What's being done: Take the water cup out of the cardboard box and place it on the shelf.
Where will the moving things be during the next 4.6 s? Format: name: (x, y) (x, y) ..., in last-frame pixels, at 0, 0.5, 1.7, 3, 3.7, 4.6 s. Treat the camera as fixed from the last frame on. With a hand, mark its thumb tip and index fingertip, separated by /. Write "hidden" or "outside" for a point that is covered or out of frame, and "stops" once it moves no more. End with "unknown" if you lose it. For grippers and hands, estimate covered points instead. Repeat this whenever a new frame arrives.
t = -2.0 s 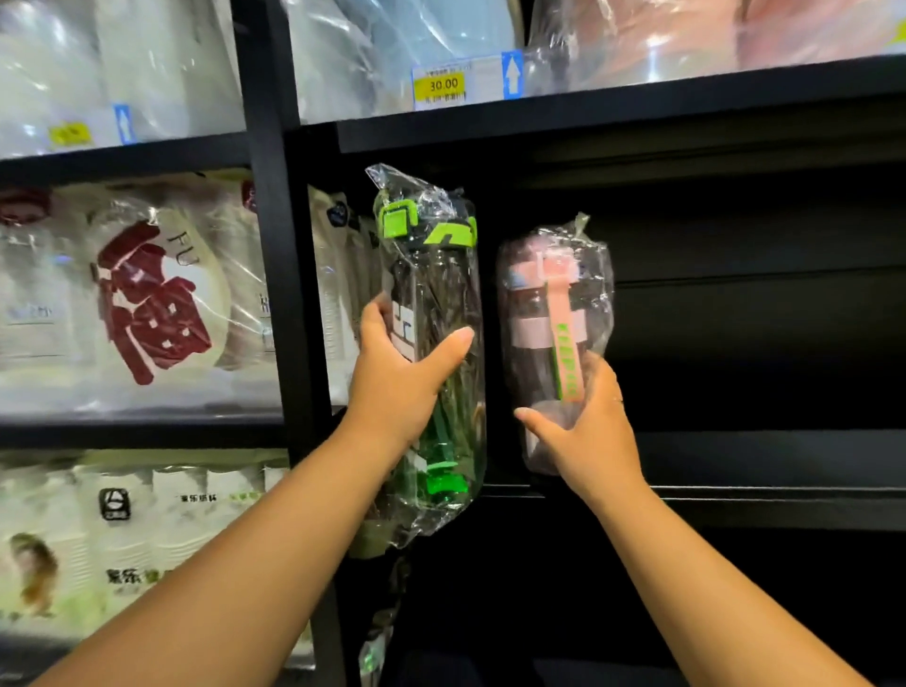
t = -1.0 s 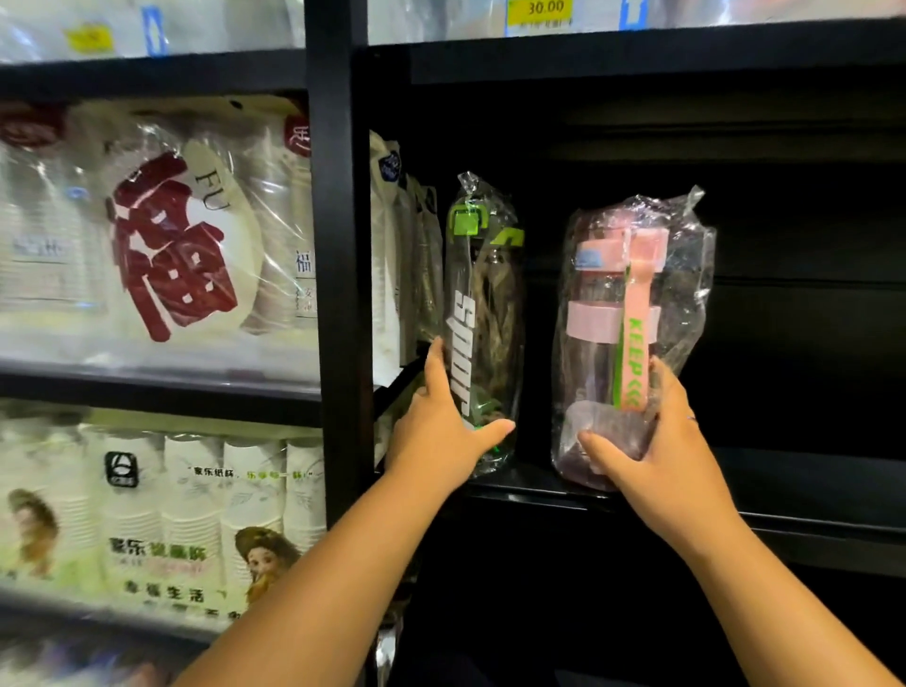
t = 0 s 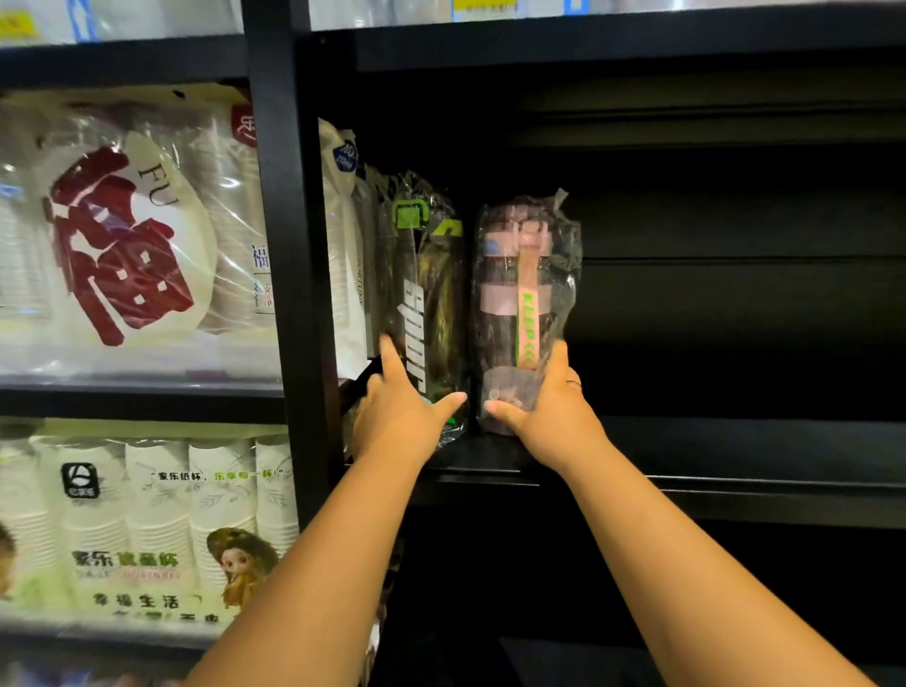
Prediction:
left hand: (457, 385)/(378, 329) (451, 668)/(441, 578) outside outside outside outside
right hand: (491, 397)/(563, 335) outside/(526, 592) outside outside outside outside

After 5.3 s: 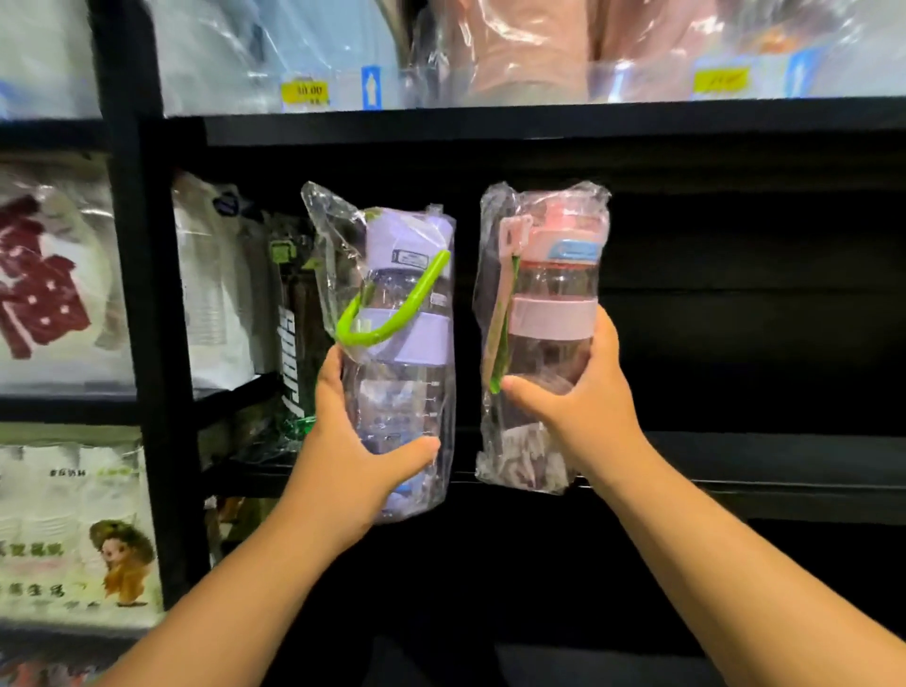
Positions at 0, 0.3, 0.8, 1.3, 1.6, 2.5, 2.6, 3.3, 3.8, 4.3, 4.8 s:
pink bottle with strap: (545, 337) (501, 344) (468, 338) stops
lavender bottle with green loop handle: (401, 357) (381, 364) (362, 362) (461, 345) (564, 342) (551, 347) (552, 346) hidden hidden hidden hidden
left hand: (426, 438)/(339, 339) (419, 428)/(330, 347) (413, 419)/(311, 351) (484, 435)/(410, 323) (572, 411)/(528, 328) (507, 453)/(497, 464) (505, 448)/(496, 461) outside outside outside outside
right hand: (507, 381)/(575, 299) (468, 375)/(531, 316) (448, 366)/(490, 355) (505, 318)/(493, 300) (558, 310)/(578, 285) (526, 355)/(580, 334) (528, 361)/(594, 331) outside outside outside outside

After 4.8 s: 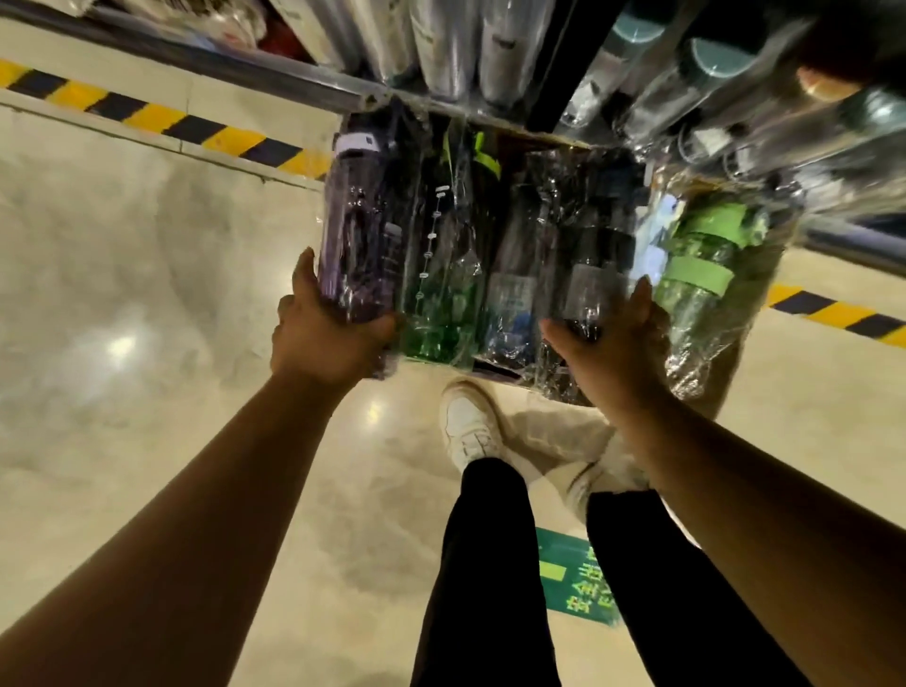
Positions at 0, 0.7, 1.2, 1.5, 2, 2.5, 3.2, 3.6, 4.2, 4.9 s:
dark purple bottle: (362, 241) (465, 273) hidden hidden hidden hidden hidden hidden hidden hidden
smoky black bottle with white label: (595, 276) (643, 297) hidden hidden hidden hidden hidden hidden hidden hidden
left hand: (413, 315)/(317, 247) (521, 387)/(445, 284) unknown
right hand: (541, 323)/(646, 277) (591, 343)/(663, 303) unknown

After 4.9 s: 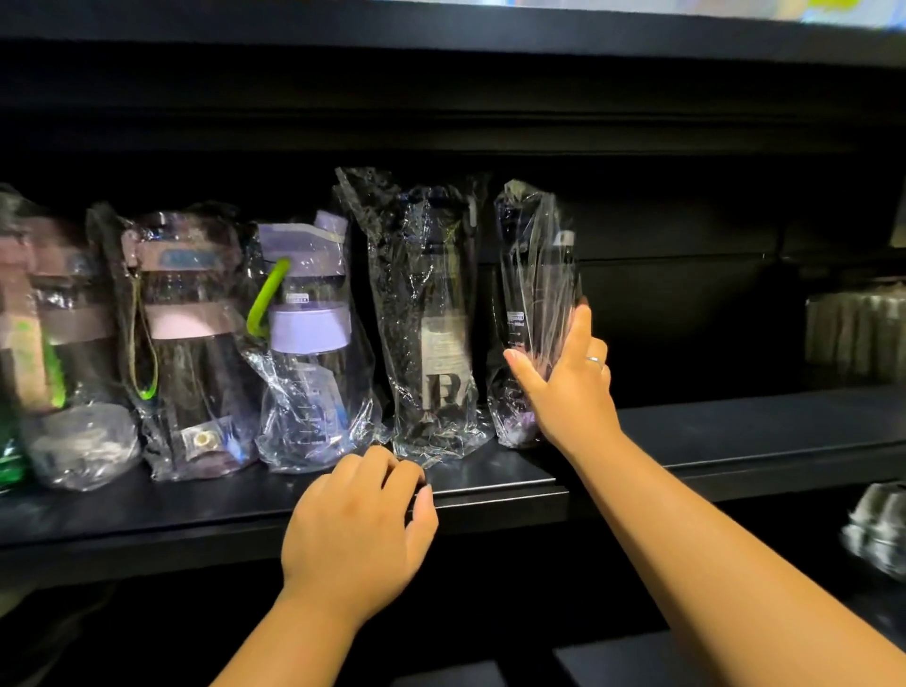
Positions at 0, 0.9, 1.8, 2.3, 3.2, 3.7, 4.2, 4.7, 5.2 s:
left hand: (418, 486)/(404, 487) outside outside outside outside outside unknown
right hand: (507, 348)/(577, 302) outside/(394, 683) outside outside outside outside unknown

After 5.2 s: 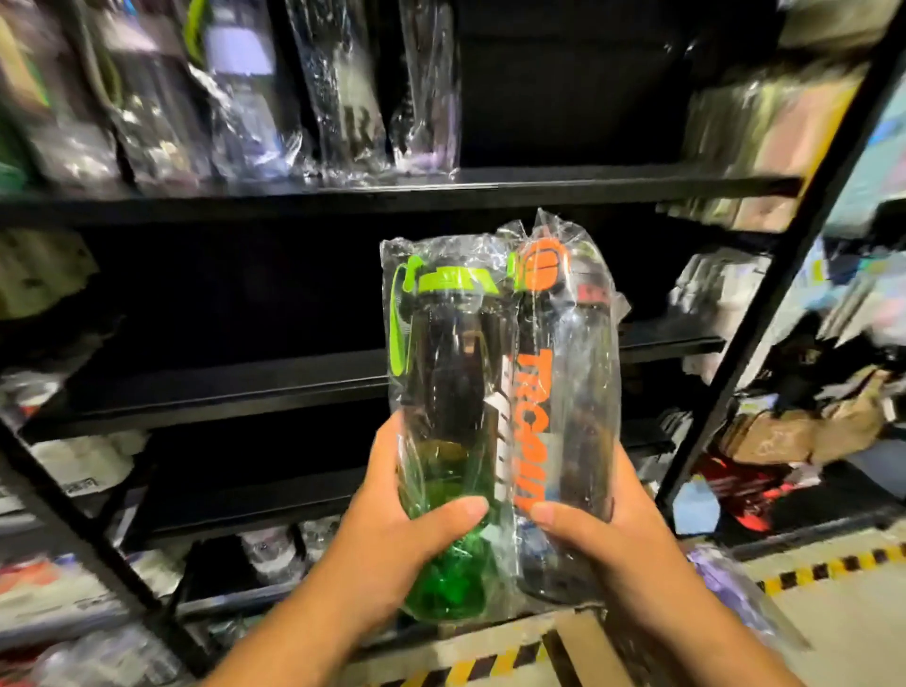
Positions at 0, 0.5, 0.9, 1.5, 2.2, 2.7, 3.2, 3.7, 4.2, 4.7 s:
green and black sports bottle: (446, 432) (504, 121) (418, 77) (395, 99) (574, 100) (587, 86) (571, 84) (570, 101) (570, 101) hidden
gray bottle with orange lettering: (562, 418) (665, 71) outside (507, 58) (544, 22) (544, 22) (544, 22) (544, 22) (544, 22) hidden
left hand: (494, 510)/(438, 395) (544, 164)/(500, 89) (466, 76)/(403, 42) (469, 93)/(379, 55) (627, 90)/(583, 33) (551, 171)/(525, 182) (548, 168)/(523, 181) (533, 190)/(518, 165) (447, 409)/(413, 370) outside/(134, 647)
right hand: (541, 510)/(559, 411) (620, 166)/(654, 90) (543, 70)/(602, 23) (481, 117)/(530, 72) (606, 26)/(604, 19) (587, 62)/(634, 27) (576, 57)/(611, 50) (595, 142)/(617, 123) (467, 385)/(466, 335) (248, 612)/(255, 557)

